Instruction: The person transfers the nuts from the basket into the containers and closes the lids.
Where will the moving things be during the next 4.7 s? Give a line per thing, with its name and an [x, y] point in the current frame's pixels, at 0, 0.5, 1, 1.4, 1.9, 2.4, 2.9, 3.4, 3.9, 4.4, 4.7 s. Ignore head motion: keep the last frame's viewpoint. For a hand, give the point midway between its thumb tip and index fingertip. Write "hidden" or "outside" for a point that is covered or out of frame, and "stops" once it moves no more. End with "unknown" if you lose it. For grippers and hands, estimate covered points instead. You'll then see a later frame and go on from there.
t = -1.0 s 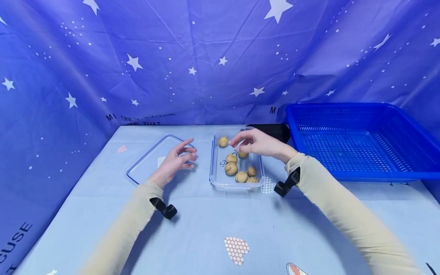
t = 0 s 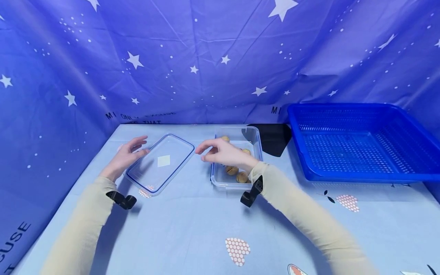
clear plastic lid with blue trim: [163, 161] [163, 162] [162, 166] [162, 165] [167, 153] [181, 144] [200, 136] [219, 114] [229, 126] [231, 142] [237, 146]
left hand: [149, 144] [146, 150] [146, 157] [145, 158] [147, 152] [158, 145] [175, 135] [188, 121] [195, 134] [210, 148] [217, 153]
right hand: [202, 156] [195, 158] [183, 160] [182, 165] [187, 147] [204, 138] [230, 130] [252, 112] [265, 123] [260, 145] [263, 149]

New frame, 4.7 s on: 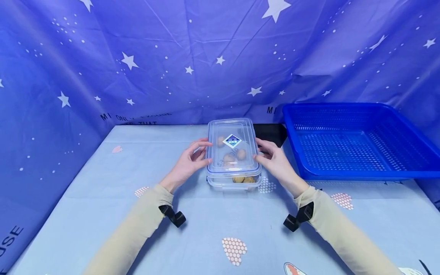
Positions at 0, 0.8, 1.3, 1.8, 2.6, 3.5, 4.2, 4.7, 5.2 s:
clear plastic lid with blue trim: [232, 146] [234, 152] stops
right hand: [259, 149] [261, 158] [259, 149] [259, 148] stops

